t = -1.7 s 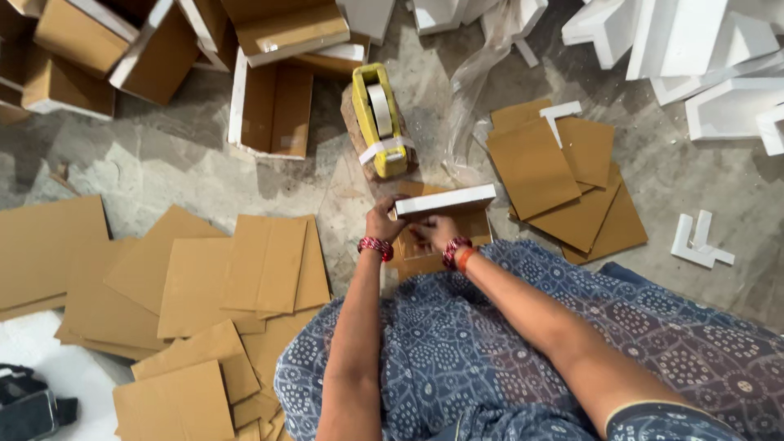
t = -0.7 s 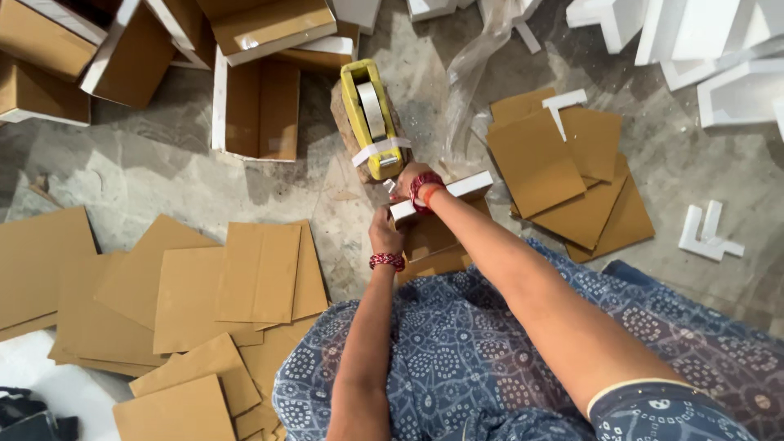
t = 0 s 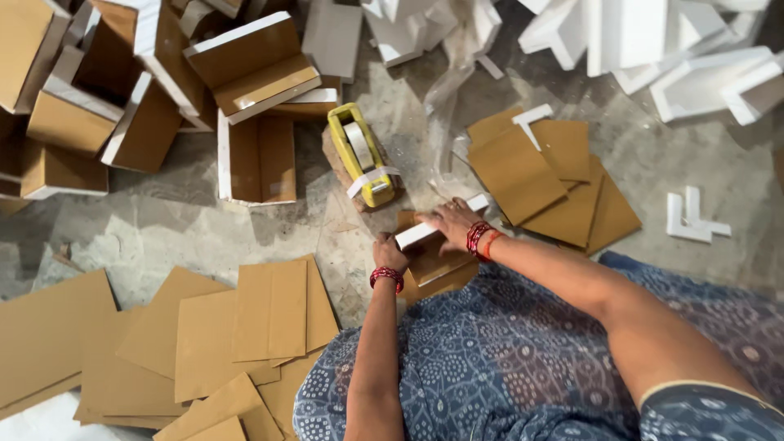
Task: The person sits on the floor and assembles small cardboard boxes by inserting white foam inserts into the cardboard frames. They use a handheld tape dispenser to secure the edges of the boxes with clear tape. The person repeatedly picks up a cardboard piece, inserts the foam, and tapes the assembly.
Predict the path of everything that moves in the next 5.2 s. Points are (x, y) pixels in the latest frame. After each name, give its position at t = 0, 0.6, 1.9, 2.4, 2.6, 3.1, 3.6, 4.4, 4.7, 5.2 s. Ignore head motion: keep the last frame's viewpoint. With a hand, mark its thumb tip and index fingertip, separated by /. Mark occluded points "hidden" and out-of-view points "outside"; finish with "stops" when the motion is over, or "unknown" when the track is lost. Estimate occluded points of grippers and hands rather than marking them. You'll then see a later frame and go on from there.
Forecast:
white L-shaped foam insert: hidden hidden (564, 164) (484, 294) (463, 301) (443, 295) (442, 288) (435, 256) (400, 272) (403, 264)
creased brown cardboard sheet: (435, 279) (435, 279) (435, 279) (435, 279) (435, 279) (435, 279) (419, 229) (386, 232) (381, 230) (393, 225)
left hand: (420, 246)/(402, 236) (380, 265)/(337, 236) (604, 405)/(612, 401) outside outside outside (395, 252)/(390, 223) (354, 237)/(344, 226) (354, 242)/(346, 229) (385, 261)/(369, 249)
right hand: (436, 234)/(427, 214) outside (588, 191)/(602, 171) (513, 303)/(506, 285) (487, 265)/(487, 246) (436, 295)/(424, 281) (438, 264)/(407, 258) (463, 231)/(444, 225) (413, 251)/(400, 253) (402, 237)/(381, 227)

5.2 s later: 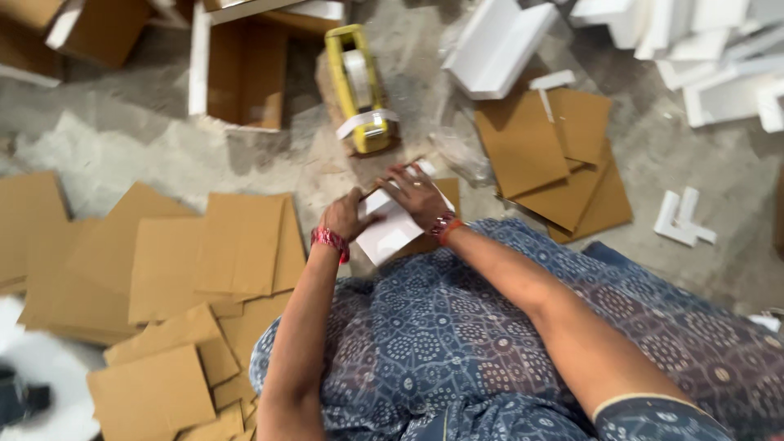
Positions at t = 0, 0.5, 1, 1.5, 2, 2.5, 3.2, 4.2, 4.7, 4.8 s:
white L-shaped foam insert: (394, 223) (407, 213) (405, 208) (393, 203) hidden hidden (398, 195) (367, 193) stops
brown cardboard liner sheet: (521, 142) (524, 132) (493, 151) (400, 204) (396, 196) (407, 206) (404, 222) (390, 214) stops
left hand: (377, 218)/(361, 202) (377, 222)/(373, 192) (375, 218)/(372, 193) (382, 195)/(379, 186) (388, 211)/(377, 185) (391, 218)/(381, 187) (382, 206)/(381, 185) (382, 199)/(381, 175) stops
right hand: (399, 196)/(378, 181) (472, 150)/(488, 117) (500, 170)/(505, 158) (403, 213)/(419, 193) (414, 198)/(429, 142) (423, 199)/(437, 185) (427, 202)/(435, 161) (392, 130)/(395, 128) (418, 201)/(418, 201) (414, 202)/(414, 202)

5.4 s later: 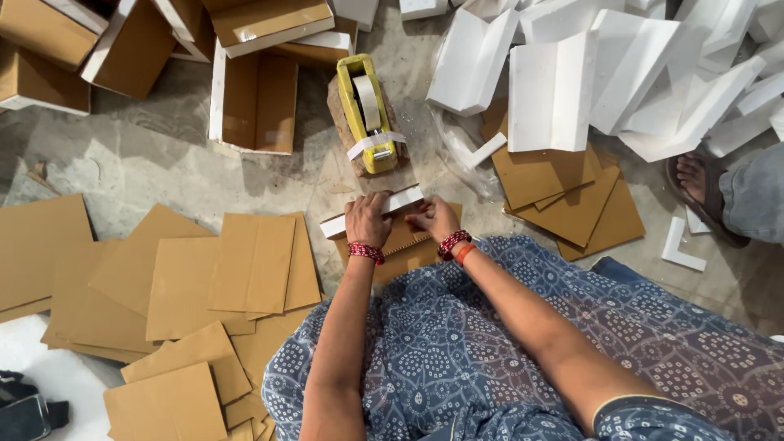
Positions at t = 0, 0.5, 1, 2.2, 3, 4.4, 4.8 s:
white L-shaped foam insert: (374, 212) (376, 211) (380, 219) (426, 196) (450, 200) (451, 196) (409, 182)
brown cardboard liner sheet: (397, 235) (400, 231) (402, 238) (430, 223) (457, 226) (441, 233) (416, 215)
left hand: (389, 217)/(388, 194) (394, 217)/(389, 196) (402, 220)/(397, 201) (388, 214)/(383, 197) (415, 224)/(410, 202) (416, 208)/(402, 197) (388, 210)/(385, 196)
right hand: (410, 217)/(419, 210) (425, 171)/(422, 173) (405, 197)/(409, 195) (382, 135)/(391, 134) (420, 228)/(418, 227) (437, 209)/(435, 189) (434, 199)/(439, 196)

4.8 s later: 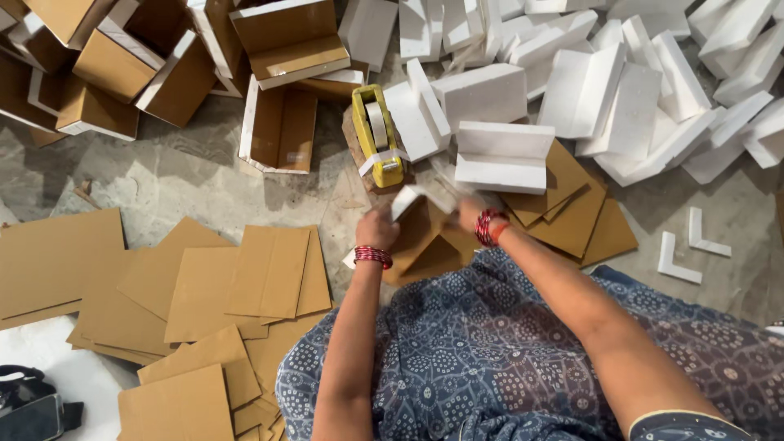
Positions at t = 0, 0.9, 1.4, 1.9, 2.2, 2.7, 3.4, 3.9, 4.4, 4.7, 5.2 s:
white L-shaped foam insert: (414, 198) (387, 221) (383, 218) (383, 225) (378, 226) (429, 224) (441, 207) (445, 212) (438, 207) (445, 211) hidden
brown cardboard liner sheet: (420, 229) (404, 243) (404, 236) (404, 240) (403, 247) (436, 248) (451, 232) (442, 242) (432, 236) (441, 240) hidden
left hand: (394, 223)/(391, 211) (397, 221)/(404, 203) (396, 225)/(399, 206) (400, 225)/(397, 209) (398, 229)/(396, 211) (399, 234)/(394, 217) (405, 226)/(406, 204) (411, 227)/(406, 220) (410, 215)/(398, 197) (406, 223)/(402, 217) (378, 238)/(378, 223)
right hand: (438, 214)/(442, 212) (420, 225)/(426, 220) (402, 186)/(401, 185) (408, 210)/(415, 206) (411, 209)/(405, 201) (387, 171)/(398, 168) (413, 235)/(411, 237) (408, 190)/(409, 189) (408, 212)/(414, 209) (416, 199)/(417, 190) (439, 125)/(433, 91)

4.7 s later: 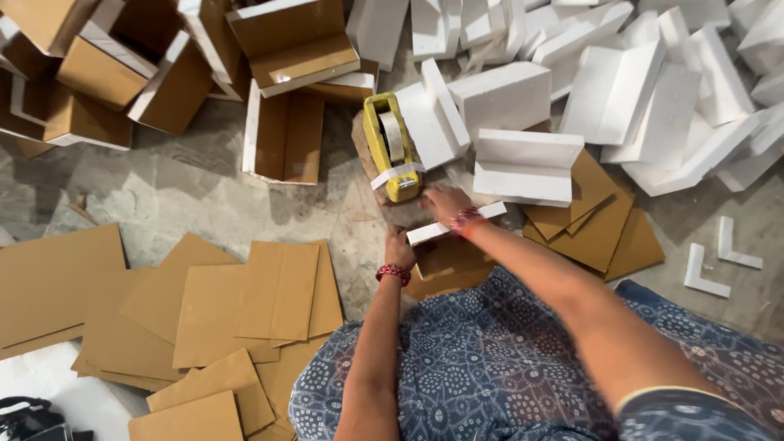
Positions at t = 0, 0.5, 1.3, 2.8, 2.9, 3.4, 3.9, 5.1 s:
white L-shaped foam insert: (526, 167) (526, 167) (526, 189) (423, 253) (423, 252) (422, 246) (382, 291) (392, 236)
creased brown cardboard sheet: (443, 279) (443, 279) (468, 259) (451, 215) hidden hidden hidden hidden
brown cardboard liner sheet: (581, 194) (581, 194) (581, 194) (581, 194) (557, 184) (569, 191) (423, 255) (416, 255)
left hand: (416, 236)/(411, 230) (387, 251)/(387, 235) (444, 265)/(456, 228) (400, 252)/(409, 224) (399, 251)/(408, 221) (398, 246)/(409, 217) (408, 248)/(400, 224) (398, 240)/(400, 221)
right hand: (426, 211)/(427, 201) (450, 139)/(445, 104) (552, 183)/(562, 166) (500, 203)/(508, 173) (543, 189)/(564, 150) (576, 199)/(587, 182) (433, 243)/(445, 232) (411, 173)/(416, 168)

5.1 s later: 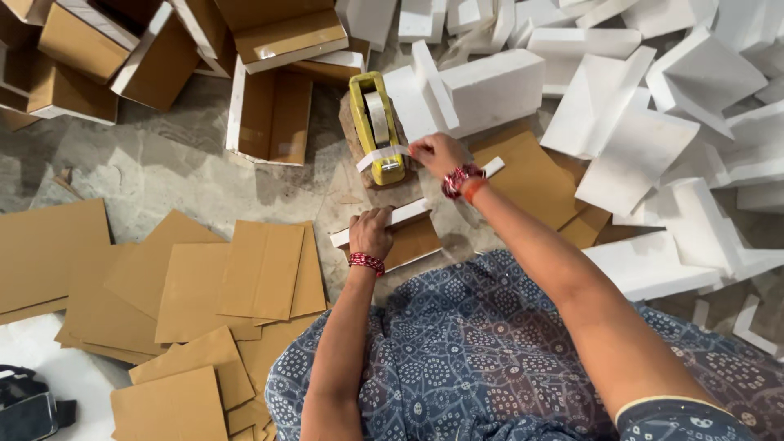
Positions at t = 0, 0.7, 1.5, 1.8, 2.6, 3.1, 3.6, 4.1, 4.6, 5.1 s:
white L-shaped foam insert: (383, 223) (386, 221) (386, 234) (388, 230) (439, 212) (446, 210) (448, 212) (459, 226) (463, 221) (420, 179)
brown cardboard liner sheet: (405, 241) (408, 242) (410, 250) (410, 249) (443, 240) (456, 237) (461, 237) (447, 254) (451, 252) (429, 218)
left hand: (389, 227)/(393, 208) (391, 230)/(394, 209) (396, 235)/(396, 216) (399, 235)/(400, 217) (409, 226)/(401, 209) (411, 227)/(407, 207) (416, 230)/(412, 214) (414, 235)/(413, 227) (421, 235)/(415, 224) (406, 209)/(389, 191)
right hand: (406, 161)/(411, 156) (424, 226)/(430, 224) (408, 215)/(416, 213) (420, 213)/(429, 205) (394, 153)/(404, 148) (420, 240)/(418, 242) (424, 236)/(425, 237) (406, 205)/(414, 204) (420, 216)/(428, 211) (439, 204)/(455, 197)

